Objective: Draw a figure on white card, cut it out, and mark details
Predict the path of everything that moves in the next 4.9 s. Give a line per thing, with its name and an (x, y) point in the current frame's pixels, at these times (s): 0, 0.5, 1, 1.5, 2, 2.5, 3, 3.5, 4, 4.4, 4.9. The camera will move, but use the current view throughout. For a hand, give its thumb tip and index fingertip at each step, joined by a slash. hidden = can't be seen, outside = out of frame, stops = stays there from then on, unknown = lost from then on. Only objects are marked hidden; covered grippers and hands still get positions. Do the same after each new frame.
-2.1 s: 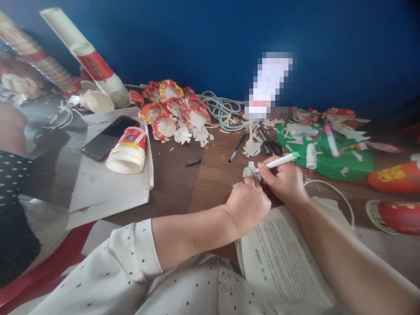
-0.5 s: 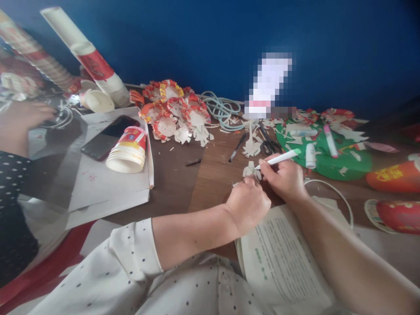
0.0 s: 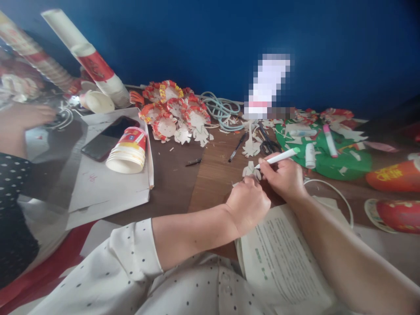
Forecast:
white marker with green end: (279, 157) (279, 157) (278, 157) (286, 158) (273, 174) (290, 167) (305, 170) (295, 176) (289, 176) stops
white card figure cutout: (251, 171) (251, 171) (252, 171) (251, 172) (251, 171) (258, 158) (254, 153) stops
left hand: (258, 197)/(254, 197) (258, 197)/(253, 196) (258, 197)/(254, 196) (257, 197)/(253, 194) (256, 196)/(253, 189) (252, 163)/(249, 158) (251, 154)/(247, 160) (253, 153)/(252, 158) stops
right hand: (260, 160)/(263, 167) (259, 159)/(262, 166) (259, 159)/(262, 166) (265, 155)/(265, 160) (261, 168)/(262, 165) (268, 157)/(276, 153) (286, 153)/(282, 143) (272, 161)/(269, 155) (267, 163)/(264, 159) (266, 163)/(270, 161) (266, 163)/(268, 163)

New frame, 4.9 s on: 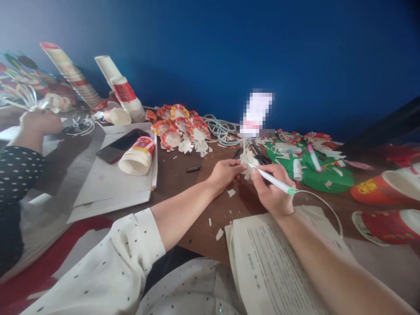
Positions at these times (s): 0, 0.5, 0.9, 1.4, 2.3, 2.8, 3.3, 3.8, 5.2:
white marker with green end: (274, 180) (273, 179) (273, 181) (272, 180) (273, 179) (278, 136) (263, 147) stops
white card figure cutout: (247, 161) (247, 161) (247, 161) (247, 160) (247, 159) (245, 133) (244, 137) stops
left hand: (247, 165)/(245, 168) (248, 165)/(245, 169) (246, 164)/(244, 168) (246, 164)/(244, 168) (243, 161)/(243, 165) (243, 132)/(243, 135) (242, 135)/(242, 139) (245, 137)/(242, 143) (248, 138)/(244, 142)
right hand: (255, 169)/(257, 170) (255, 168)/(258, 169) (254, 170)/(257, 171) (254, 169)/(257, 169) (255, 167)/(257, 166) (261, 129)/(264, 130) (250, 140)/(252, 139) stops

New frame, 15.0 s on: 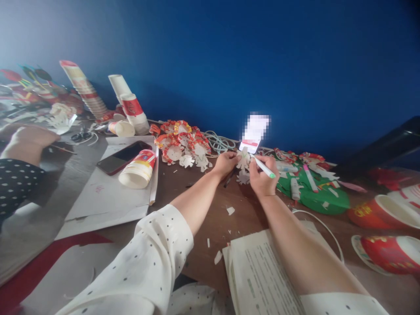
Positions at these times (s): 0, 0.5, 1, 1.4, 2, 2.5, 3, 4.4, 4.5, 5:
right hand: (253, 159)/(255, 159) (248, 160)/(251, 160) (248, 161)/(250, 160) (250, 160)/(252, 160) (249, 160)/(252, 160) (249, 161)/(252, 160) (263, 155)/(263, 152) (260, 154)/(255, 151) (258, 155)/(255, 152) (253, 156)/(254, 156)

